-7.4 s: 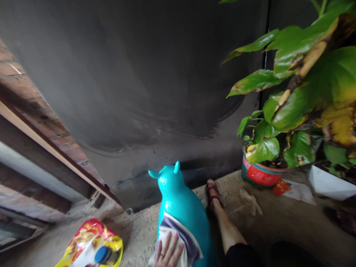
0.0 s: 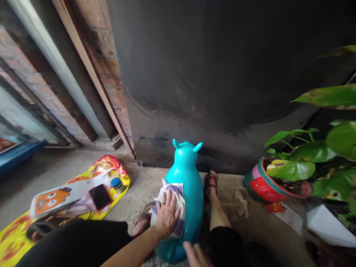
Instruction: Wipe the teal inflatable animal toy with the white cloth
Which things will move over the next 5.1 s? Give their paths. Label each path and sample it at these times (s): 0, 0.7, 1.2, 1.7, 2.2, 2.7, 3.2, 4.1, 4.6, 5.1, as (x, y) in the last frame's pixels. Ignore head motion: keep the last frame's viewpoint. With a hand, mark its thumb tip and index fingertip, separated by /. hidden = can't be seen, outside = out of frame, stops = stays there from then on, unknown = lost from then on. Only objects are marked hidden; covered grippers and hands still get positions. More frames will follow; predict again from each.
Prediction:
white cloth with purple stripes: (170, 209) (170, 203) (176, 191) (173, 197) (184, 189) (186, 200) (191, 202) (177, 208) (175, 195) (173, 202)
left hand: (177, 208)/(175, 195) (173, 216)/(175, 200) (186, 187)/(187, 178) (174, 212)/(179, 199) (195, 190)/(198, 181) (194, 204)/(201, 192) (202, 219)/(205, 206) (178, 212)/(183, 199) (181, 191)/(180, 180) (178, 193)/(175, 182)

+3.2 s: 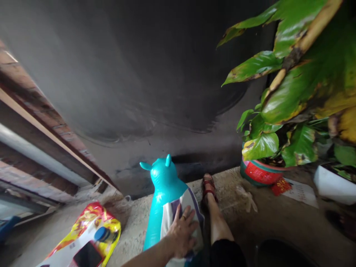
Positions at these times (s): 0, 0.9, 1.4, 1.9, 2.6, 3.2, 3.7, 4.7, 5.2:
white cloth with purple stripes: (182, 225) (169, 239) (164, 223) (163, 234) (161, 232) (161, 217) (161, 230) (157, 230) (157, 246)
left hand: (197, 242)/(200, 223) (171, 245)/(173, 224) (168, 217)/(166, 203) (166, 220)/(162, 208) (163, 229)/(159, 215) (158, 208)/(156, 202) (161, 216)/(159, 210) (163, 213)/(157, 207) (171, 244)/(166, 224)
right hand: (195, 181)/(196, 173) (188, 185)/(188, 175) unknown

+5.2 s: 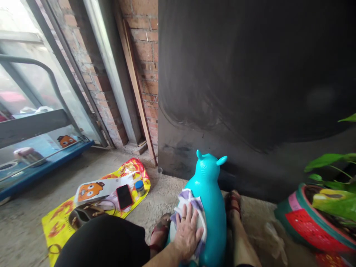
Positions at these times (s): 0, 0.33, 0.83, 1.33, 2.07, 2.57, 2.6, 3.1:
white cloth with purple stripes: (188, 221) (192, 210) (191, 216) (196, 215) (200, 202) (200, 225) (199, 226) (203, 204)
left hand: (201, 228)/(198, 209) (208, 208)/(202, 194) (198, 236)/(198, 213) (199, 224)/(196, 206) (205, 204)/(200, 188) (204, 252)/(201, 216) (203, 252)/(200, 216) (207, 209)/(205, 188)

